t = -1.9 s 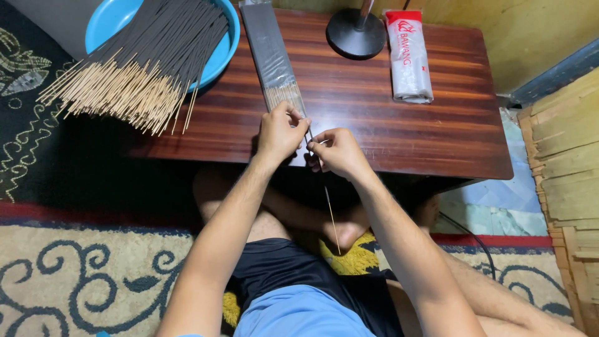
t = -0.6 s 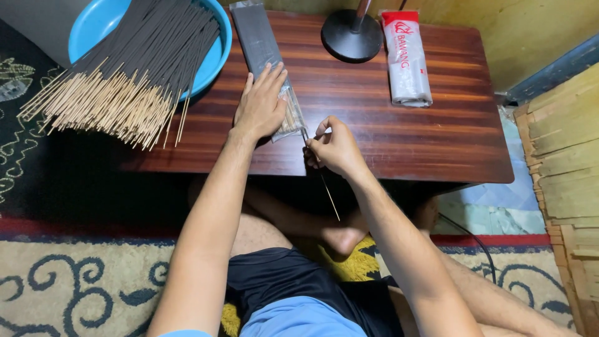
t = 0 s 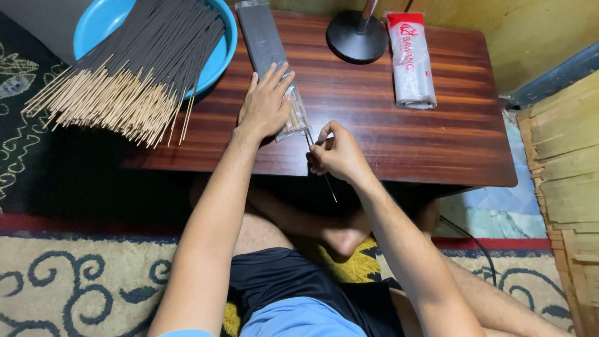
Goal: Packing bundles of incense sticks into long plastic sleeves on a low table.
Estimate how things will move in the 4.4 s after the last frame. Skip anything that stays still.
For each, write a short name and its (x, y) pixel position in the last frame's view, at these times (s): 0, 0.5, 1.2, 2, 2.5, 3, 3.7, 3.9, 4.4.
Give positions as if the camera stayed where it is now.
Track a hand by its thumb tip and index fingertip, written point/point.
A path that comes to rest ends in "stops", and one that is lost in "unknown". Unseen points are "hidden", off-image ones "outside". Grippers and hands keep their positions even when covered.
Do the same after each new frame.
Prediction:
black incense stick with bamboo end: (310, 141) (302, 126) (295, 110) (290, 94) (288, 84) (286, 80) hidden hidden hidden
right hand: (313, 147)/(319, 142) (310, 149)/(319, 143) (312, 142)/(316, 138) (316, 155)/(308, 139) (308, 145)/(314, 131) (307, 130)/(316, 125) (307, 136)/(310, 126) (309, 131)/(309, 127) (310, 131)/(308, 124)

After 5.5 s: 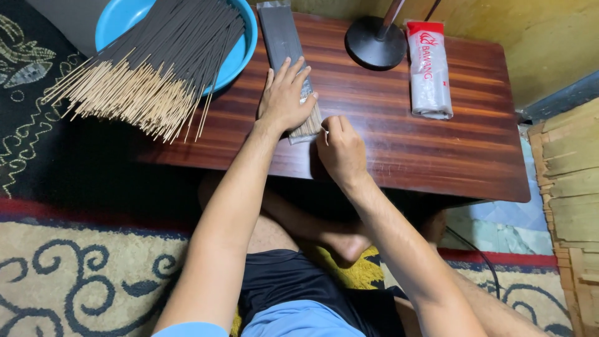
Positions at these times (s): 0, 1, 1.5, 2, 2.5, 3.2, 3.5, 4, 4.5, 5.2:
black incense stick with bamboo end: hidden hidden hidden hidden hidden hidden hidden (215, 75) (229, 60) (298, 95)
left hand: (312, 95)/(306, 69) (313, 97)/(306, 69) (312, 96)/(306, 69) (313, 97)/(306, 69) (310, 90)/(304, 67) (213, 80)/(208, 70) (203, 62)/(190, 45) (196, 67)/(186, 53) (230, 54)/(235, 51) (284, 70)/(280, 62)
right hand: (325, 132)/(326, 125) (325, 133)/(332, 125) (322, 134)/(331, 125) (317, 127)/(329, 126) (304, 139)/(321, 118) (307, 135)/(328, 113) (306, 134)/(328, 112) (307, 134)/(328, 113) (311, 129)/(331, 109) (331, 141)/(326, 135)

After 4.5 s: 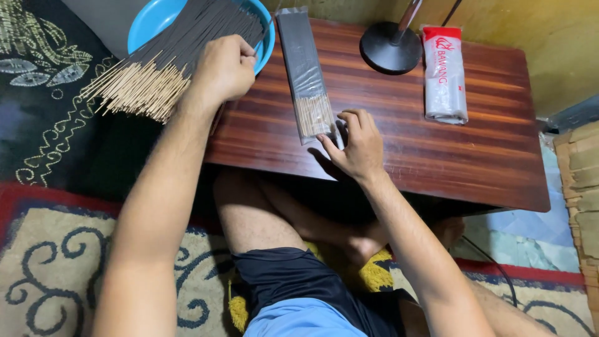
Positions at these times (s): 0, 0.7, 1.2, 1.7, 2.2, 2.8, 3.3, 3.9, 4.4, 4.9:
black incense stick with bamboo end: (243, 67) (308, 101) (335, 136) (349, 164) (364, 204) (342, 192) (338, 183) (340, 177) (344, 171) (343, 158)
left hand: (244, 61)/(249, 59) (296, 77)/(292, 69) (319, 102)/(324, 100) (318, 138)/(320, 124) (321, 128)/(319, 127) (334, 137)/(323, 135) (324, 102)/(319, 92) (318, 108)/(319, 81) stops
right hand: (320, 134)/(340, 115) (340, 146)/(335, 140) (324, 132)/(323, 123) (345, 150)/(347, 146) (347, 182)/(349, 183) (330, 144)/(333, 152) (334, 147)/(335, 150) (334, 143)/(335, 145) (335, 138)/(344, 137) (338, 145)/(349, 137)

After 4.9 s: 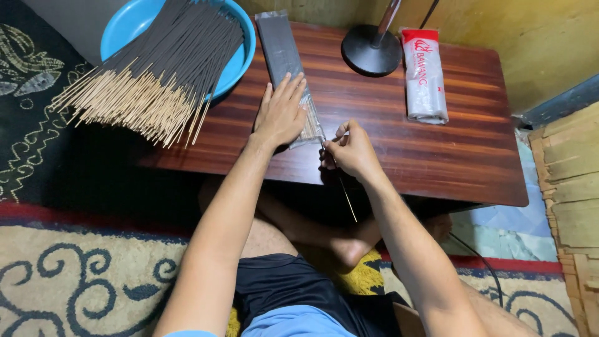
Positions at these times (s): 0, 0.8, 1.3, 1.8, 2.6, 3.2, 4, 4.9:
black incense stick with bamboo end: (330, 157) (322, 150) (316, 134) (314, 125) (308, 111) (307, 104) (303, 93) (302, 90)
left hand: (304, 109)/(303, 83) (311, 96)/(298, 69) stops
right hand: (325, 145)/(335, 137) (326, 153)/(337, 145) (321, 139)/(334, 133) (320, 141)/(332, 136) (318, 145)/(320, 157) (321, 145)/(321, 157) (323, 147)/(323, 146) (322, 145)/(327, 146)

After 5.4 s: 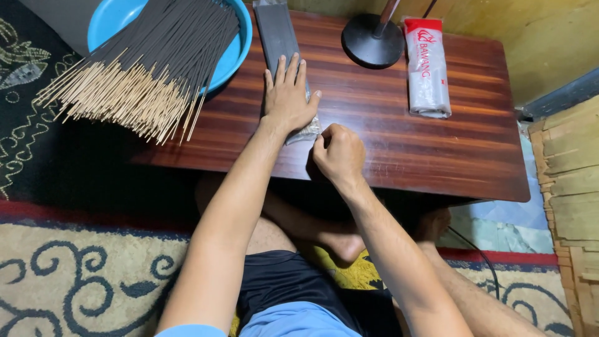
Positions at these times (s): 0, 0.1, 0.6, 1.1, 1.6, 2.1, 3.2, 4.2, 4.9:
left hand: (316, 93)/(300, 62) (316, 93)/(300, 62) (317, 94)/(300, 63) (318, 95)/(300, 64) (317, 95)/(300, 64) (316, 95)/(300, 63) (314, 89)/(299, 64) (183, 79)/(181, 69) (204, 80)/(200, 78)
right hand: (322, 139)/(327, 141) (323, 139)/(326, 141) (322, 135)/(326, 138) (320, 134)/(325, 131) (317, 139)/(321, 126) (322, 137)/(323, 133) stops

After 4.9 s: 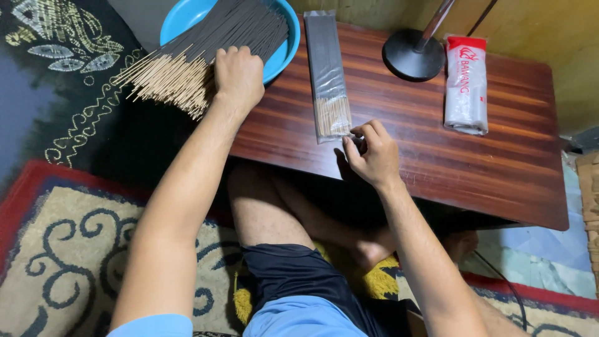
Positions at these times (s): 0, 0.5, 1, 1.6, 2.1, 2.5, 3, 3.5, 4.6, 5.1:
black incense stick with bamboo end: hidden hidden (332, 86) (334, 121) (347, 147) (359, 173) (384, 212) (357, 191) (353, 163) (350, 154)
left hand: (248, 75)/(245, 73) (251, 64)/(251, 61) (329, 81)/(332, 83) (318, 90)/(321, 80) (306, 91)/(312, 89) (335, 107)/(335, 105) (338, 139)/(346, 121) (349, 142)/(337, 136) (337, 117)/(328, 118) (337, 100)/(338, 74)
right hand: (347, 138)/(354, 134) (346, 137)/(353, 132) (340, 133)/(343, 122) (370, 159)/(365, 163) (351, 154)/(348, 148) (352, 150)/(350, 145) (366, 180)/(369, 180) (351, 160)/(352, 161) (353, 146)/(351, 144) (353, 135)/(363, 131)

